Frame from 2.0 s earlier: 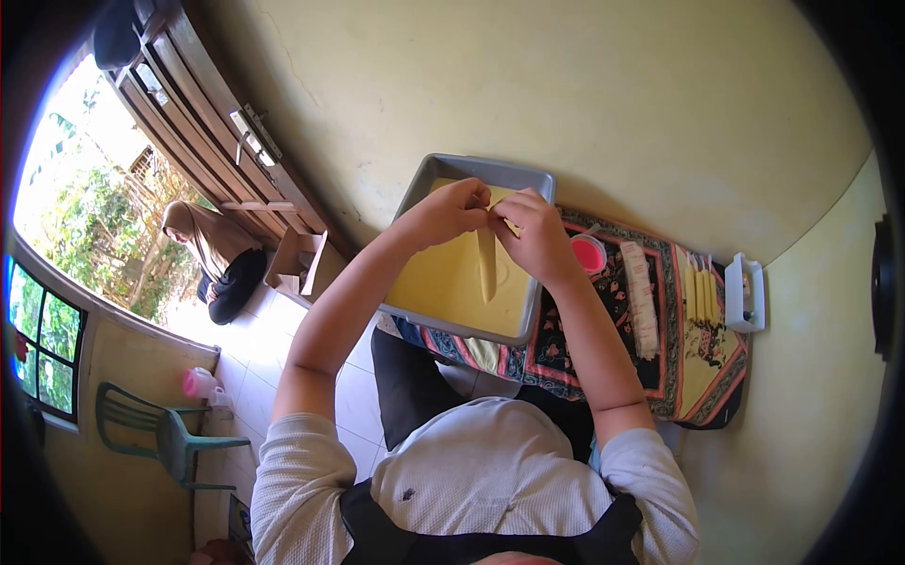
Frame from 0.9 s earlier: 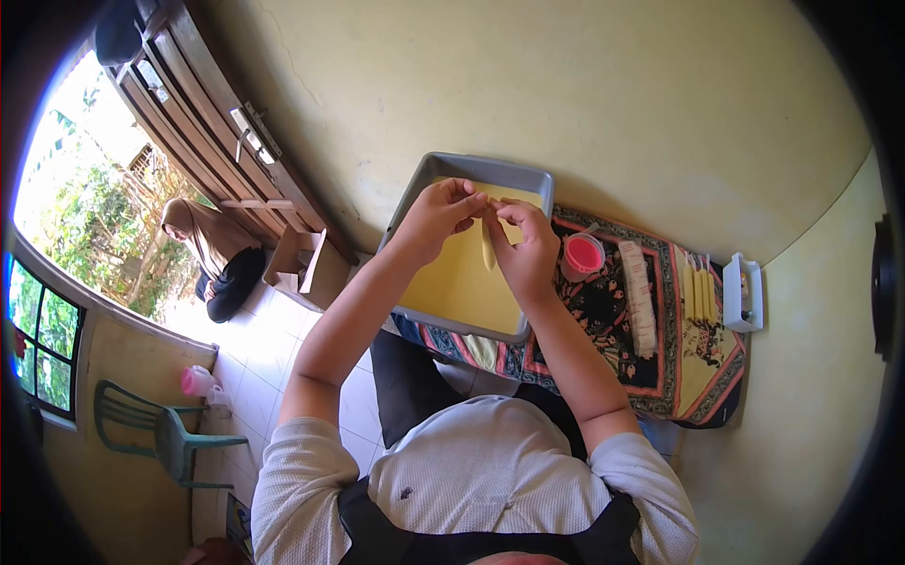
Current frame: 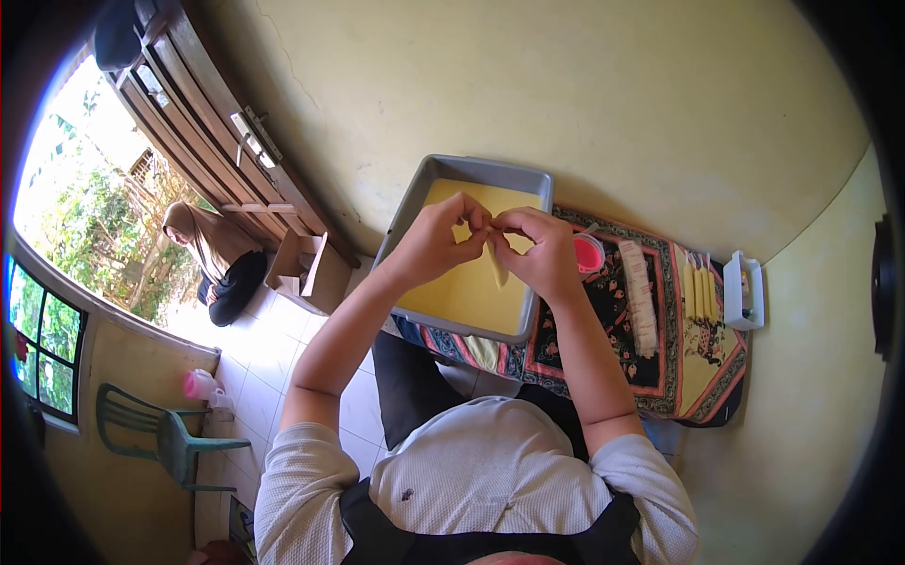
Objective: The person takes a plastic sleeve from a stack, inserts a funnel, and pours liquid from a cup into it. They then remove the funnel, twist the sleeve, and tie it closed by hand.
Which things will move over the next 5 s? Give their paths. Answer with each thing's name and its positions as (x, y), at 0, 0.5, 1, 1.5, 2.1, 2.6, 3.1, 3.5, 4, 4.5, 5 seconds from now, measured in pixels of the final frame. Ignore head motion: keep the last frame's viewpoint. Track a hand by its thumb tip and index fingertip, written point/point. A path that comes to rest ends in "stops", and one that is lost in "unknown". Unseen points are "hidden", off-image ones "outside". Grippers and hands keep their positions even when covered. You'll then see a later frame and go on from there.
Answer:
plastic sleeve filled with yellow liquid: (496, 257) (499, 263) (501, 262) (499, 259) (489, 260) (483, 265) (486, 270) (493, 274) (494, 273) (494, 276) (486, 274)
left hand: (481, 237)/(473, 224) (480, 235)/(473, 222) (482, 233)/(466, 206) (480, 234)/(470, 205) (476, 231)/(476, 220) (478, 236)/(476, 226) (482, 241)/(483, 235) (478, 245)/(476, 240) (477, 249)/(478, 237) (481, 243)/(479, 240) (479, 238)/(473, 233)

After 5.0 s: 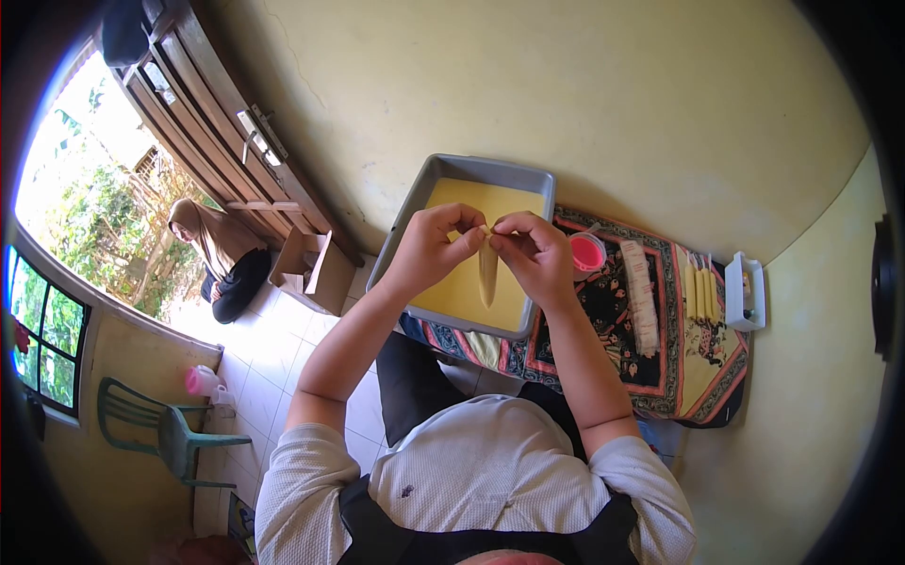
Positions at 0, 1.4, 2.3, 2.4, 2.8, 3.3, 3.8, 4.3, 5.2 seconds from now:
plastic sleeve filled with yellow liquid: (488, 268) (485, 248) (485, 252) (484, 260) (485, 253) (485, 270) (478, 272) (483, 258) (484, 256)
left hand: (481, 233)/(475, 228) (477, 219)/(482, 209) (478, 224)/(480, 216) (478, 224)/(481, 219) (472, 228)/(478, 221) (479, 230)/(477, 223) (479, 232)/(477, 224) (479, 219)/(473, 214) (479, 221)/(469, 214)
right hand: (493, 242)/(498, 230) (481, 199)/(485, 196) (492, 219)/(495, 216) (492, 220)/(494, 217) (495, 221)/(490, 211) (487, 226)/(486, 225) (486, 239)/(487, 229) (488, 224)/(493, 217) (486, 241)/(505, 215)

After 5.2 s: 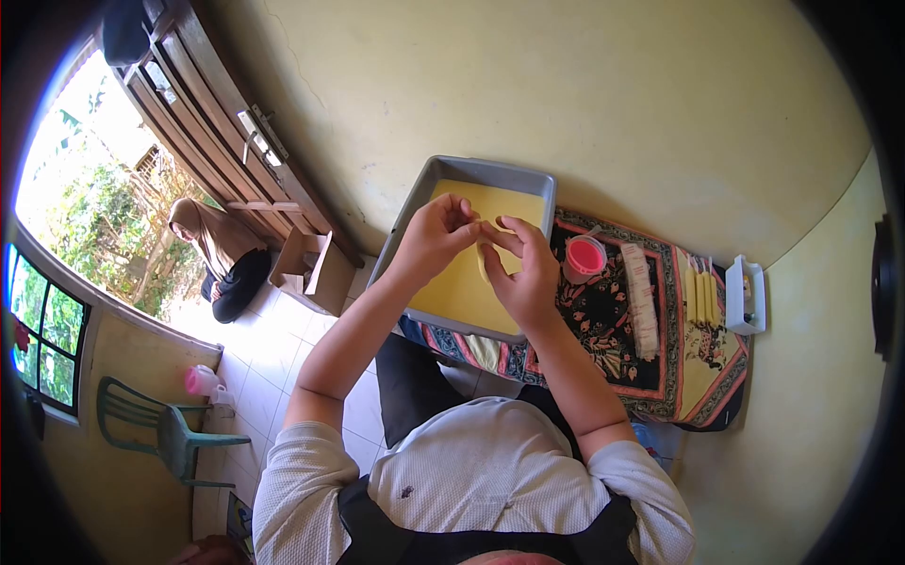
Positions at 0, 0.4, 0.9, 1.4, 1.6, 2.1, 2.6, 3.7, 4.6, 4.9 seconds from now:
plastic sleeve filled with yellow liquid: (484, 260) (494, 267) (500, 292) (508, 302) (504, 297) (493, 296) (499, 291) (493, 266) (499, 278) (495, 280)
left hand: (479, 225)/(469, 217) (479, 249)/(476, 232) (483, 261)/(487, 248) (477, 260)/(481, 251) (479, 265)/(479, 257) (491, 271)/(473, 270) (492, 273)/(482, 254) (486, 241)/(484, 232) (489, 250)/(489, 238) (484, 245)/(482, 244)
right hand: (486, 245)/(505, 219) (492, 247)/(497, 233) (497, 263)/(503, 253) (500, 271)/(502, 259) (502, 270)/(504, 260) (505, 262)/(511, 261) (504, 265)/(510, 261) (500, 244)/(508, 236) (499, 247)/(508, 245) (490, 251)/(499, 250)

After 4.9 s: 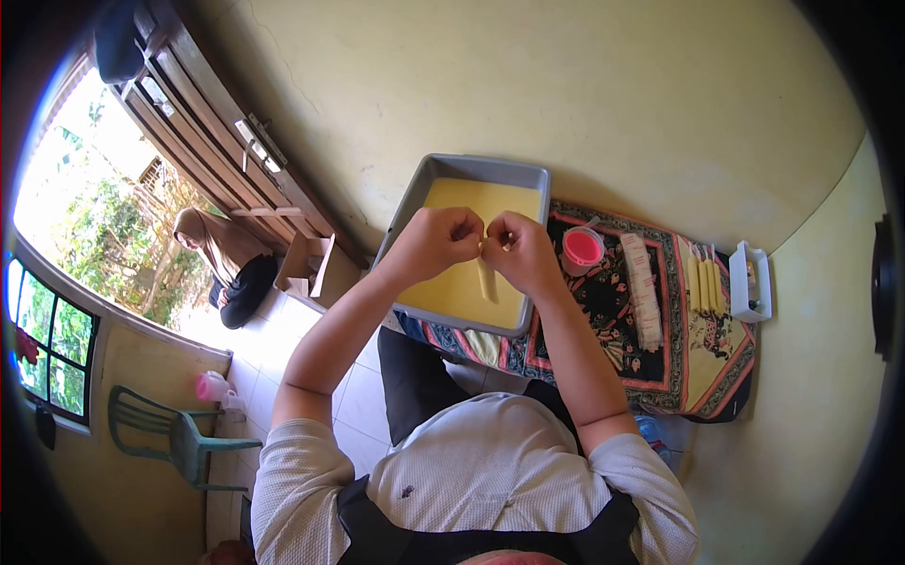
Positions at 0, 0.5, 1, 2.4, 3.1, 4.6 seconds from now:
plastic sleeve filled with yellow liquid: (486, 274) (483, 260) (463, 259) (453, 234) (444, 250) (445, 252)
left hand: (474, 240)/(472, 238) (474, 234)/(470, 223) (480, 234)/(475, 227) (454, 220)/(447, 219) (456, 217)/(451, 223) (456, 223)/(454, 245)
right hand: (481, 245)/(490, 244) (489, 232)/(490, 231) (486, 219)/(490, 215) (465, 223)/(464, 207) (468, 204)/(462, 201) (486, 207)/(486, 211)

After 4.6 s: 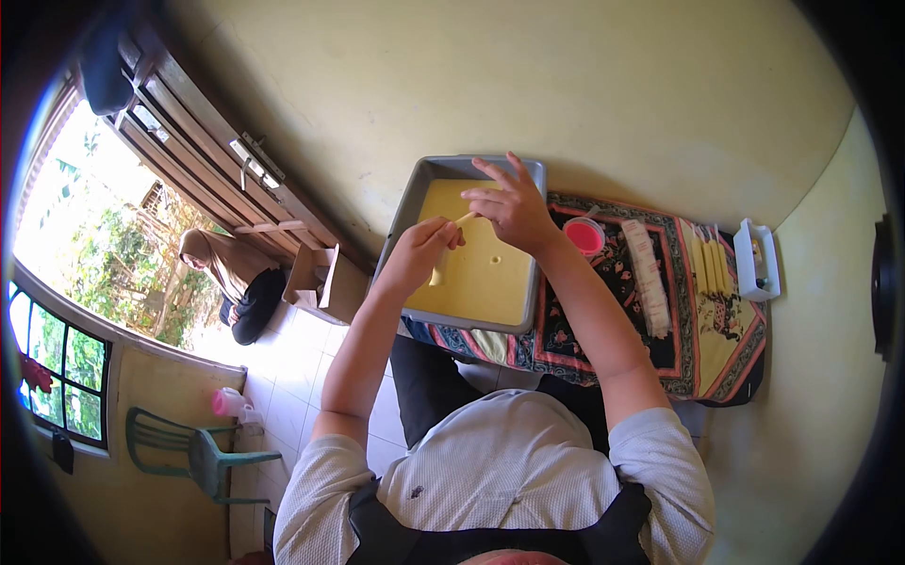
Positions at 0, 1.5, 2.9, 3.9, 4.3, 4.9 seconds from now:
plastic sleeve filled with yellow liquid: (443, 254) (453, 246) (478, 242) (478, 249) (489, 260) (470, 247)
left hand: (451, 224)/(451, 247) (446, 215)/(452, 206) (465, 211)/(462, 209) (465, 225)/(463, 212) (461, 239)/(465, 225) (455, 227)/(458, 208)
right hand: (480, 206)/(480, 210) (470, 216)/(467, 207) (479, 218)/(482, 207) (470, 228)/(474, 219) (474, 233)/(475, 228) (462, 227)/(463, 223)

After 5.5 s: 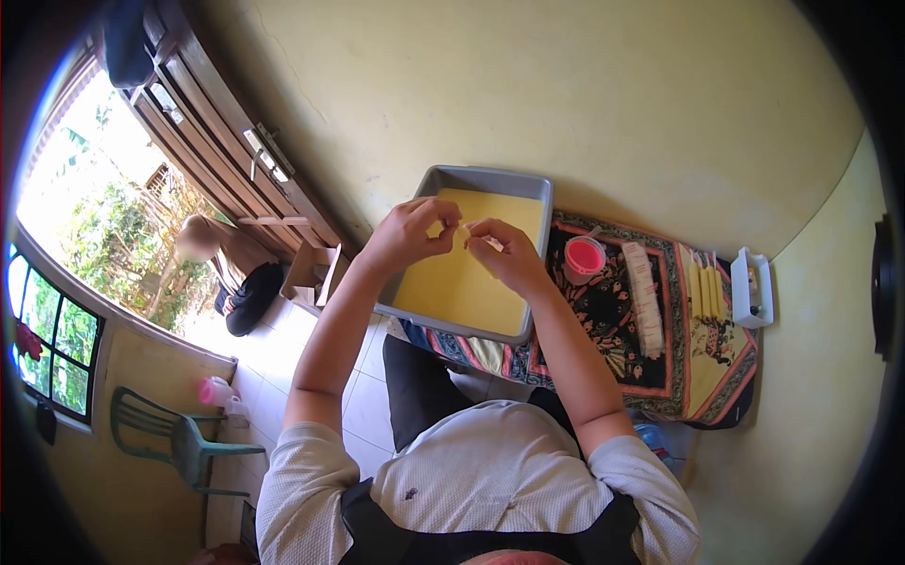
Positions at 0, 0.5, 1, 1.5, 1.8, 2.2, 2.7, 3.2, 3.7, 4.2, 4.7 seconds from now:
plastic sleeve filled with yellow liquid: (485, 250) (488, 254) (484, 254) (471, 253) (470, 265) (478, 272) (482, 233) (474, 234) (490, 236) (591, 241) (676, 274)
left hand: (447, 230)/(452, 217) (439, 220)/(444, 208) (455, 239)/(447, 232) (460, 244)/(452, 239) (453, 247)/(441, 239) (458, 234)/(444, 228) (478, 238)/(475, 235) (482, 248)/(477, 249) (503, 258)/(497, 238) (592, 274)/(583, 226) (671, 296)/(673, 265)
right hand: (468, 244)/(469, 238) (471, 244)/(471, 240) (467, 247)/(468, 241) (459, 249)/(467, 247) (460, 249)/(469, 251) (464, 250)/(471, 255) (477, 210)/(466, 222) (489, 195)/(479, 205) (491, 237)/(494, 220) (597, 241)/(602, 229) (681, 275)/(682, 269)

